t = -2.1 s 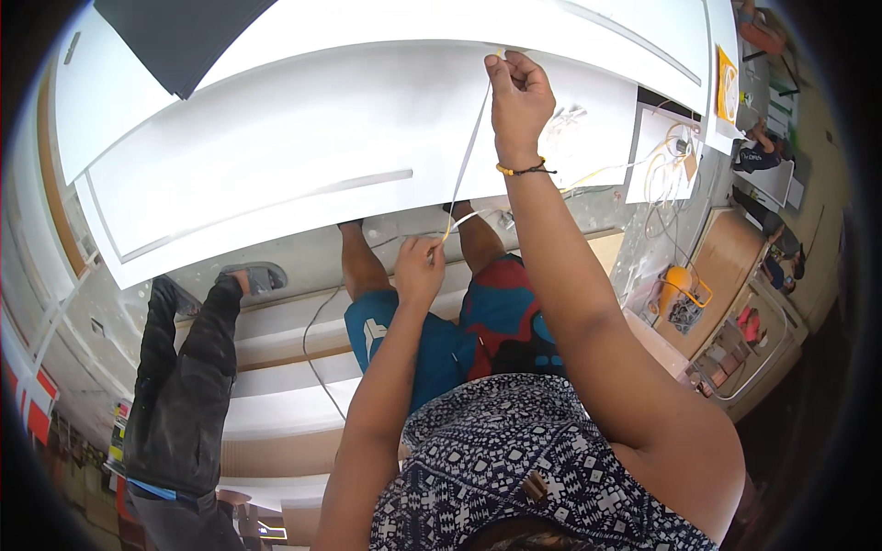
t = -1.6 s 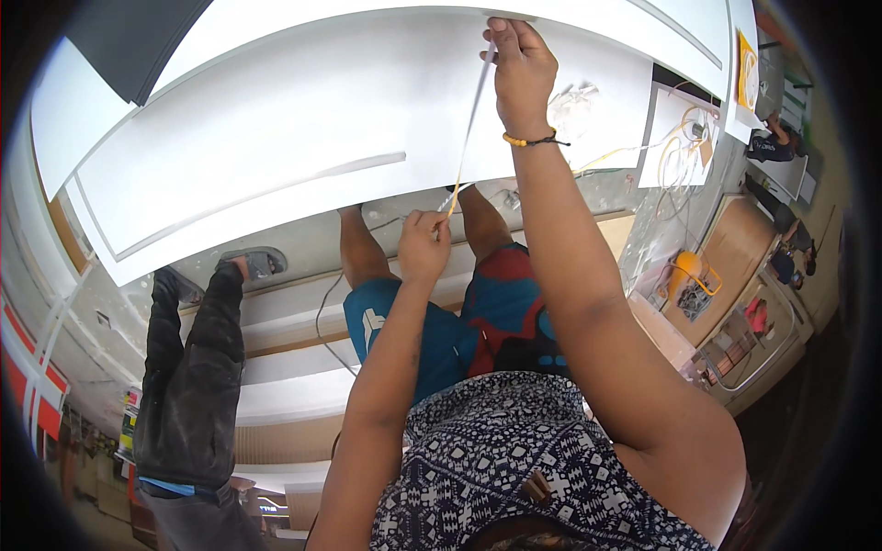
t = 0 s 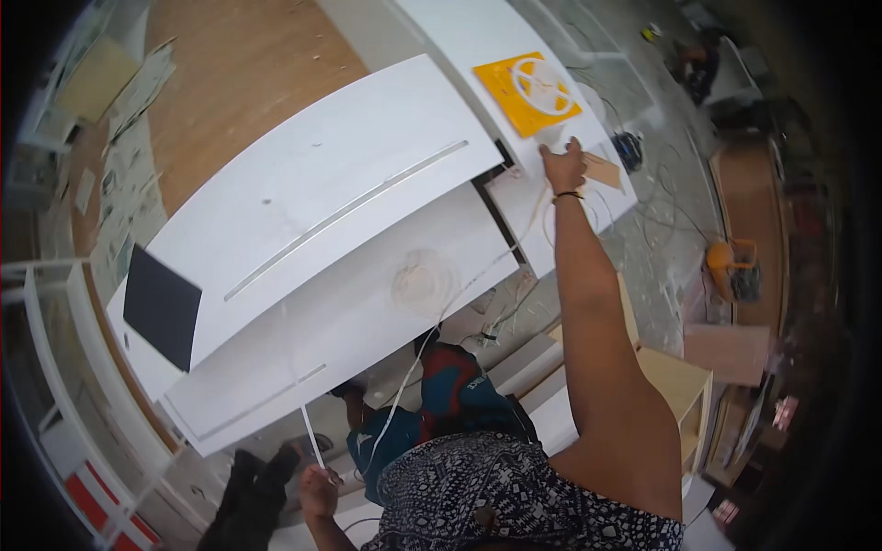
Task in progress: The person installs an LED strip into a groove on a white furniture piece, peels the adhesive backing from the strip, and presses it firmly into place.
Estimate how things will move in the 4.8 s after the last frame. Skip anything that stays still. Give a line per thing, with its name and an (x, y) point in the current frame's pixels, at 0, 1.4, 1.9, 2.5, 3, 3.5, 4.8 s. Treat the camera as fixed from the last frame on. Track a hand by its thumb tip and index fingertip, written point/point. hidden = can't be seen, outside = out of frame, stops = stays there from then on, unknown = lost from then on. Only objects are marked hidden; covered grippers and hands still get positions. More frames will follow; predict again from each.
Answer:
white LED strip: (309, 427) (275, 421) (296, 401) (307, 424) (304, 431) (302, 431) (299, 420)
small white glue bottle: (550, 135) (304, 290) (313, 405) (318, 438) (308, 454) (304, 455) (299, 426)
left hand: (325, 471)/(322, 472) (279, 432)/(280, 429) (315, 451)/(316, 452) (315, 457)/(318, 455) (312, 462)/(316, 463) stops
right hand: (542, 148)/(574, 140) (321, 274)/(321, 251) (336, 393)/(316, 376) (345, 432)/(322, 422) (335, 445)/(308, 439) (332, 446)/(304, 442) (328, 417)/(306, 410)

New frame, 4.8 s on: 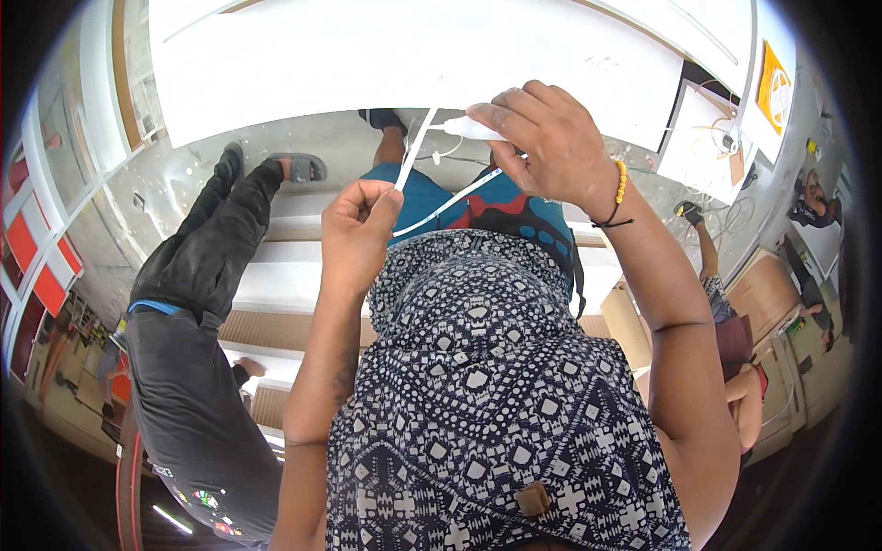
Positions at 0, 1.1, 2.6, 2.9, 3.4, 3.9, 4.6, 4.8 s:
white LED strip: (427, 121) (430, 115) (442, 105) stops
small white glue bottle: (473, 128) (505, 88) (537, 32) (532, 36) (542, 23) (551, 5) outside outside
left hand: (397, 193)/(396, 199) (389, 199)/(389, 204) (396, 210)/(389, 214) (397, 210)/(390, 213) (396, 211)/(390, 213) (394, 215)/(389, 216) stops
right hand: (503, 141)/(482, 113) (521, 101)/(504, 74) (551, 44)/(539, 18) (550, 48)/(535, 21) (556, 35)/(544, 9) (565, 25)/(561, 2) (571, 7)/outside (571, 3)/outside

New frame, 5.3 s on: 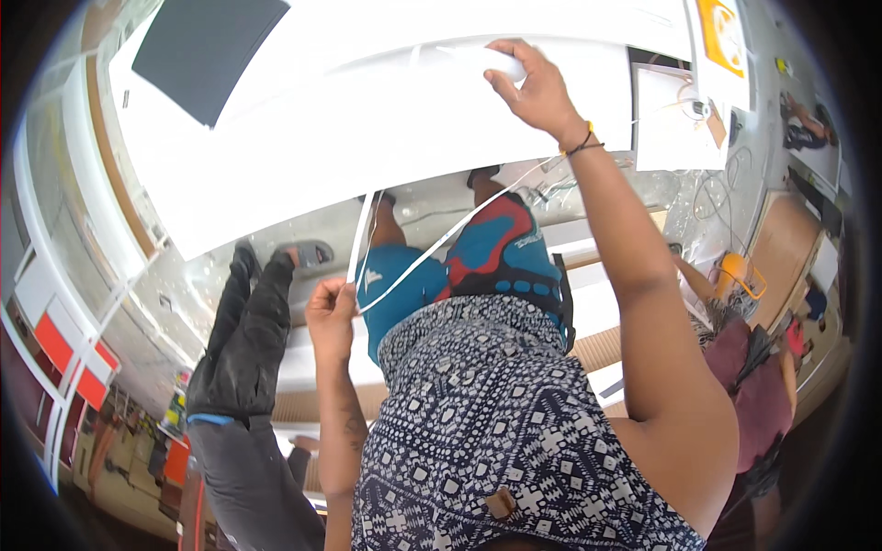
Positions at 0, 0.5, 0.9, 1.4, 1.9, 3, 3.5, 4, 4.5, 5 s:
white LED strip: (369, 197) (315, 158) (282, 160) (327, 141) (369, 110) (332, 82) (349, 78) (291, 73) (260, 92) (247, 88)
small white glue bottle: (502, 63) (637, 7) outside outside stops
left hand: (349, 286)/(348, 287) (293, 259)/(295, 261) (261, 249)/(266, 257) (296, 216)/(299, 222) (337, 185)/(339, 186) (277, 138)/(278, 143) (293, 145)/(291, 154) (244, 115)/(247, 116) (235, 108)/(239, 115) (229, 117)/(237, 122)
right hand: (491, 72)/(494, 48) (622, 8)/(632, 3) outside (641, 15)/(665, 19) (438, 12)/(428, 15) (394, 33)/(386, 33) (438, 15)/(424, 5) (361, 62)/(352, 51) (243, 111)/(248, 112) (239, 97)/(246, 103)

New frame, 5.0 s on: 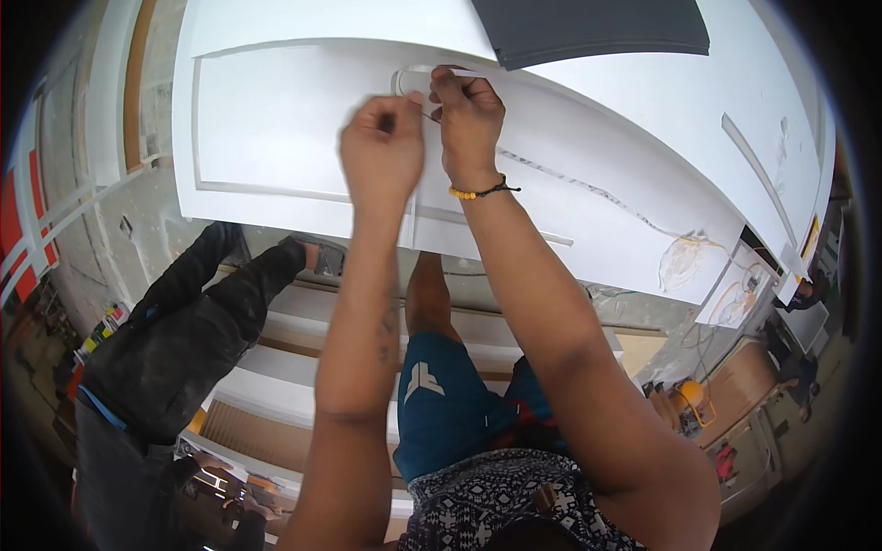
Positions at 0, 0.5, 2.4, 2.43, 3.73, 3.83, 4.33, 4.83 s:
white LED strip: (462, 73) (466, 63) (481, 69) (480, 69) (463, 85) (473, 82) (663, 198) (608, 143)
left hand: (418, 92)/(411, 102) (417, 59)/(426, 56) (402, 37)/(421, 20) (400, 39)/(419, 22) (390, 36)/(421, 17) (391, 35)/(419, 18) (380, 38)/(408, 23) (365, 38)/(400, 20)
right hand: (439, 72)/(438, 86) (441, 62)/(437, 78) (552, 139)/(543, 121) unknown

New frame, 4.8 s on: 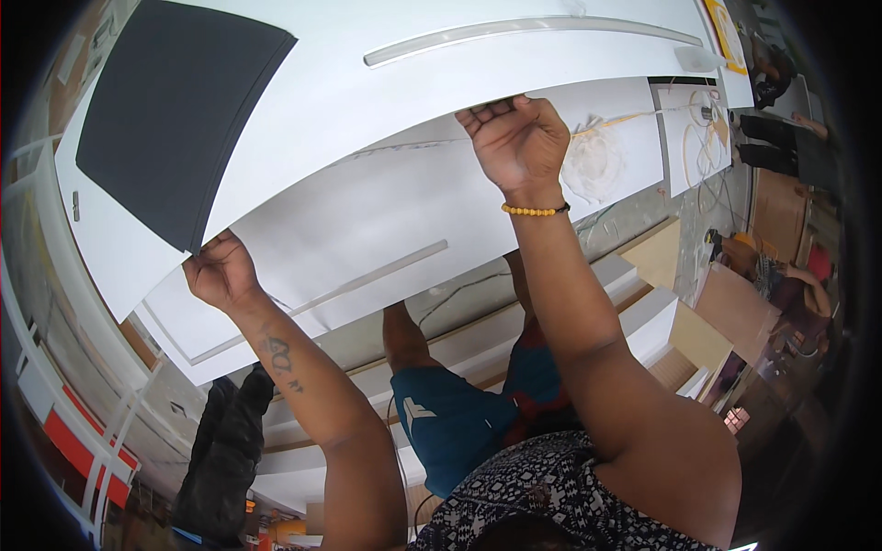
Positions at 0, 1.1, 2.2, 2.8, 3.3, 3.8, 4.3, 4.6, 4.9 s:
white LED strip: (386, 149) hidden (289, 188) (248, 214) (248, 214) (248, 214) (248, 214) (258, 219) (240, 265)
small white glue bottle: (696, 59) (696, 59) (696, 59) (696, 59) (682, 50) (698, 102) (481, 441) (356, 515) (325, 492)
left hand: (179, 251)/(181, 231) (186, 247)/(184, 223) (200, 236)/(212, 214) (252, 272)/(275, 257) (334, 406)/(336, 402) (364, 436)/(369, 431) (275, 295)/(249, 270) (277, 225)/(280, 218) (270, 295)/(283, 293)
right hand: (525, 98)/(517, 96) (508, 103)/(440, 91) (238, 193)/(217, 197) (589, 177)/(600, 166) (645, 51)/(673, 47) (656, 92)/(663, 84) (495, 370)/(511, 338) (400, 456)/(408, 436) (367, 425)/(371, 402)

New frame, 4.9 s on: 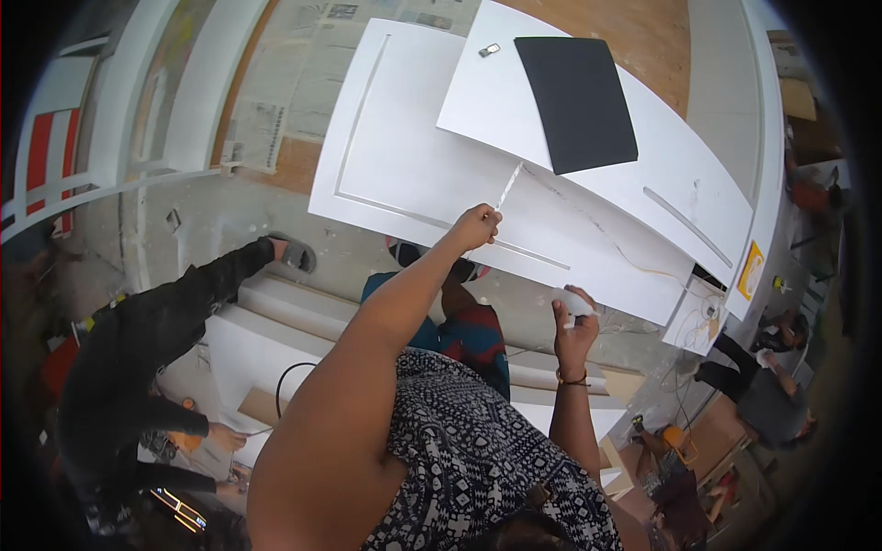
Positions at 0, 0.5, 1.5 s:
white LED strip: (509, 187) (457, 192) hidden
small white glue bottle: (575, 303) (549, 192) (525, 95)
left hand: (501, 214)/(498, 219) (413, 245)/(406, 218) (193, 195)/(199, 180)
right hand: (557, 302)/(568, 292) (530, 190)/(544, 177) (508, 95)/(526, 95)

